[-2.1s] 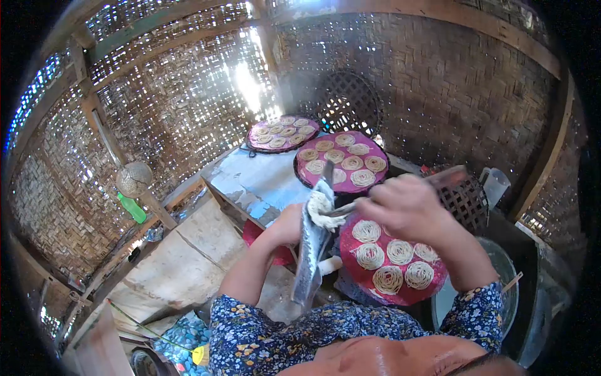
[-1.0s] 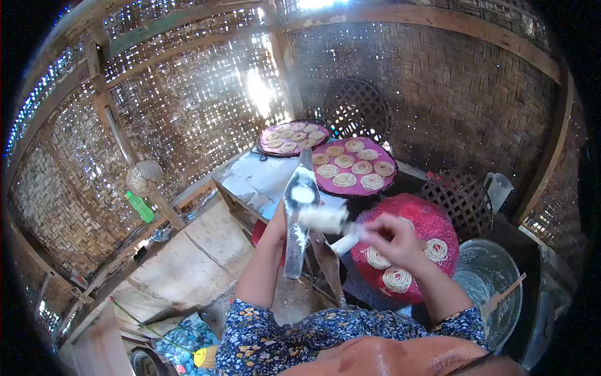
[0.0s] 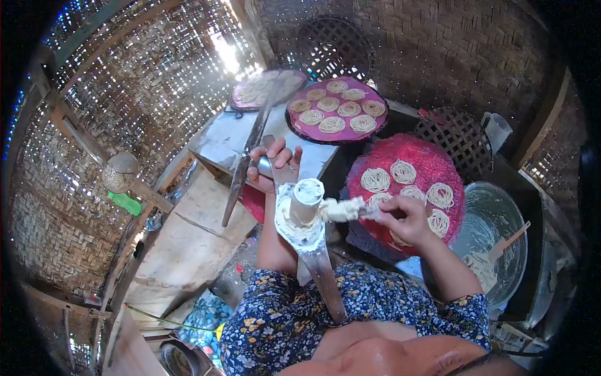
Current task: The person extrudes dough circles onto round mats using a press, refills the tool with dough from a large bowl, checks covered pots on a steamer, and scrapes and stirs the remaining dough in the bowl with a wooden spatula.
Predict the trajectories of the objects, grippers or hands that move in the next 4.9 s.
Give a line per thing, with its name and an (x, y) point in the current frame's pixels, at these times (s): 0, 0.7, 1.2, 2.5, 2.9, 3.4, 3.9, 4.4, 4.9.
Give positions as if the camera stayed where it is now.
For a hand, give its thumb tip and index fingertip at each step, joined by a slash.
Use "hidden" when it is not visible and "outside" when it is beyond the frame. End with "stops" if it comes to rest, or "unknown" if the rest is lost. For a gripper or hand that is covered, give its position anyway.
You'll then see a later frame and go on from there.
metal dough press body with handles: (249, 155) (255, 150) (207, 169) (319, 220) (293, 210) (190, 212) (174, 242) (180, 226) (196, 203)
wooden press plunger with handles: (302, 224) (308, 215) (323, 159) (362, 131) (332, 123) (192, 164) (154, 204) (171, 191) (193, 176)
thin metal dough-scraping knife: (364, 212) (371, 210) (387, 189) (405, 167) (474, 183) hidden hidden hidden (482, 288)
left hand: (252, 172)/(252, 159) (261, 165)/(261, 150) (252, 159)/(232, 141) (363, 186)/(373, 194) (324, 168)/(322, 171) (184, 192)/(184, 177) (163, 228)/(163, 210) (176, 205)/(178, 188) (195, 182)/(198, 166)
right hand: (379, 218)/(384, 210) (387, 214)/(394, 207) (402, 199)/(406, 193) (421, 184)/(428, 183) (486, 209)/(492, 206) (486, 213)/(488, 208) (465, 191)/(463, 197) (466, 206)/(463, 213) (451, 248)/(447, 250)

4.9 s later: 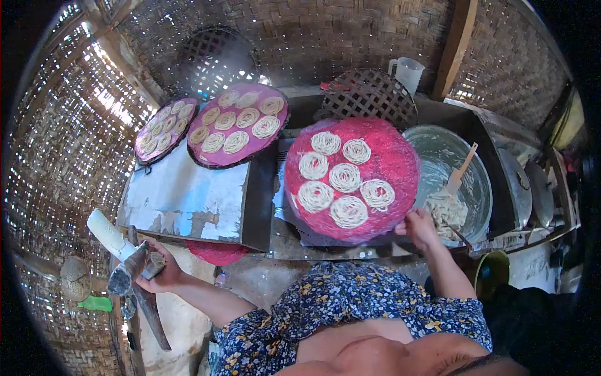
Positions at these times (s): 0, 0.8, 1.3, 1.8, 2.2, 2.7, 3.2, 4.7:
metal dough press body with handles: (145, 290) (144, 289) (143, 283) (246, 221) (313, 176) (268, 228) (250, 251) (384, 172)
wooden press plunger with handles: (128, 265) (123, 270) (162, 255) (412, 176) (378, 124) (276, 200) (226, 271) (408, 143)
left hand: (132, 271)/(127, 253) (129, 272)/(124, 254) (135, 254)/(132, 233) (286, 214)/(269, 141) (332, 195)/(328, 169) (306, 219)/(291, 199) (249, 248)/(230, 236) (323, 97)/(339, 83)
right hand: (408, 210)/(404, 212) (406, 211)/(401, 209) (388, 245)/(369, 234) (463, 183)/(388, 186) (389, 195)/(390, 115) (335, 220)/(299, 166) (327, 120)/(331, 118) (456, 187)/(425, 187)

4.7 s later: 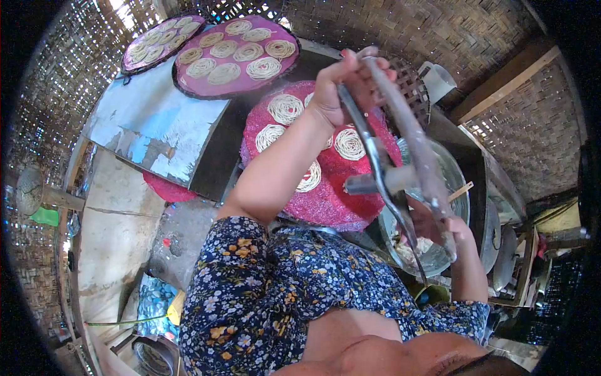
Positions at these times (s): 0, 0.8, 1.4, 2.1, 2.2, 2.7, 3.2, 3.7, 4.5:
metal dough press body with handles: (377, 174) (362, 172) (361, 172) (369, 174) (386, 170) (408, 168) (404, 155) (410, 139) (418, 149)
wooden press plunger with handles: (420, 155) (383, 155) (389, 166) (403, 184) (414, 172) (446, 155) (427, 144) (433, 134) (438, 151)
left hand: (346, 55)/(372, 49) (271, 41)/(305, 53) (271, 32)/(309, 53) (362, 179)/(366, 182) (369, 177)/(371, 186) (381, 70)/(384, 71) (359, 35)/(398, 44) (350, 9)/(391, 21) (378, 20)/(426, 34)
right hand: (446, 225)/(411, 206) (429, 260)/(409, 220) (427, 275)/(416, 230) (435, 275)/(424, 232) (439, 269)/(428, 226) (457, 248)/(434, 216) (448, 198)/(424, 206) (456, 212)/(435, 199) (451, 243)/(438, 214)

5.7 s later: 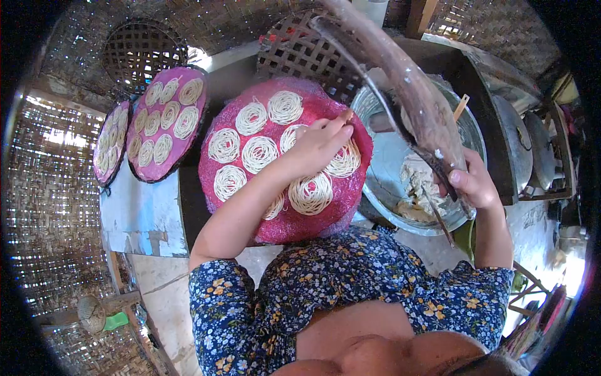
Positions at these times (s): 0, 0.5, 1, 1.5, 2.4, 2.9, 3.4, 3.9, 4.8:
metal dough press body with handles: (390, 111) (486, 101) (372, 123) (315, 104) (289, 83) (319, 103) (321, 85) (363, 53) hidden
wooden press plunger with handles: (413, 89) (522, 96) (398, 86) (324, 81) (317, 63) (352, 94) (361, 87) (392, 56) (410, 259)
left hand: (348, 134)/(345, 116) (411, 162)/(424, 139) outside (200, 50)/(227, 26) (147, 38)/(175, 3) (192, 40)/(234, 12) (343, 82)/(350, 86) (334, 102)/(325, 95) (153, 232)/(150, 211)
right hand: (454, 176)/(433, 158) (521, 194)/(495, 148) (459, 177)/(419, 178) (365, 95)/(376, 125) (378, 98)/(381, 94) (408, 140)/(406, 130) (410, 145)/(412, 124) (425, 116)/(423, 115) (429, 315)/(439, 282)

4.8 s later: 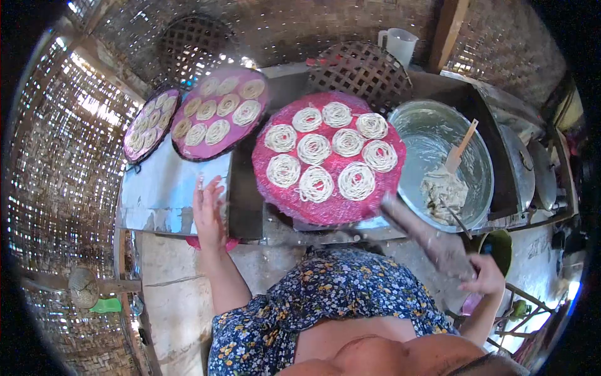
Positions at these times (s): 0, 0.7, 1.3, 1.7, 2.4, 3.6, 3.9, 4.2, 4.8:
wooden press plunger with handles: (437, 246) (343, 227) (346, 236) (353, 222) stops
round tray with red mat and dough coils: (329, 158) (329, 158) (330, 157) (330, 158) (318, 186) (148, 204) stops
left hand: (205, 191)/(202, 175) (278, 221)/(279, 207) (285, 213)/(281, 193) (290, 213)/(284, 191) (262, 272)/(250, 245) (148, 255)/(147, 244) (146, 251)/(149, 246) (146, 253)/(132, 257) (230, 203)/(198, 191)
right hand: (459, 292)/(464, 266) (383, 248)/(386, 231) (391, 261)/(396, 248) (399, 269)/(404, 257) (400, 273)/(401, 262) (307, 294)/(308, 287) (317, 289)/(318, 279) (388, 199)/(399, 184) (390, 61)/(399, 61)

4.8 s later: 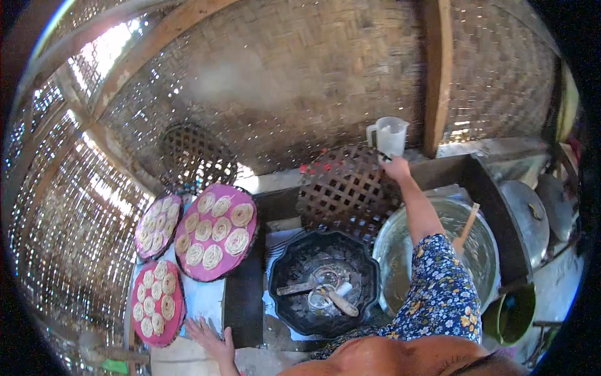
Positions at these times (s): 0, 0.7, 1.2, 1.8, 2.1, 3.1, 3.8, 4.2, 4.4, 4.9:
round woven bamboo lattice tray: (349, 193) (318, 168) (271, 339) (230, 354) stops
empty round red mesh mat: hidden hidden (203, 347) (215, 326) (212, 343) (206, 344) outside (293, 336) (306, 344) (305, 317)
stack of red and pink mesh mats: hidden hidden (211, 342) (221, 323) (219, 342) (215, 359) (212, 335) stops
left hand: (228, 328)/(199, 317) (230, 329)/(202, 319) (224, 357)/(213, 358) (216, 338)/(210, 342) (221, 359)/(214, 356) (224, 365)/(215, 358) (215, 339)/(208, 332) (206, 337)/(204, 337) (194, 351)/(199, 346) (196, 372)/(187, 366)
right hand: (380, 162)/(390, 158) (391, 149)/(393, 139) (337, 360)/(324, 362) outside outside (222, 351)/(222, 348) outside (337, 316)/(346, 297) (351, 346)/(353, 323) (292, 349)/(283, 341)

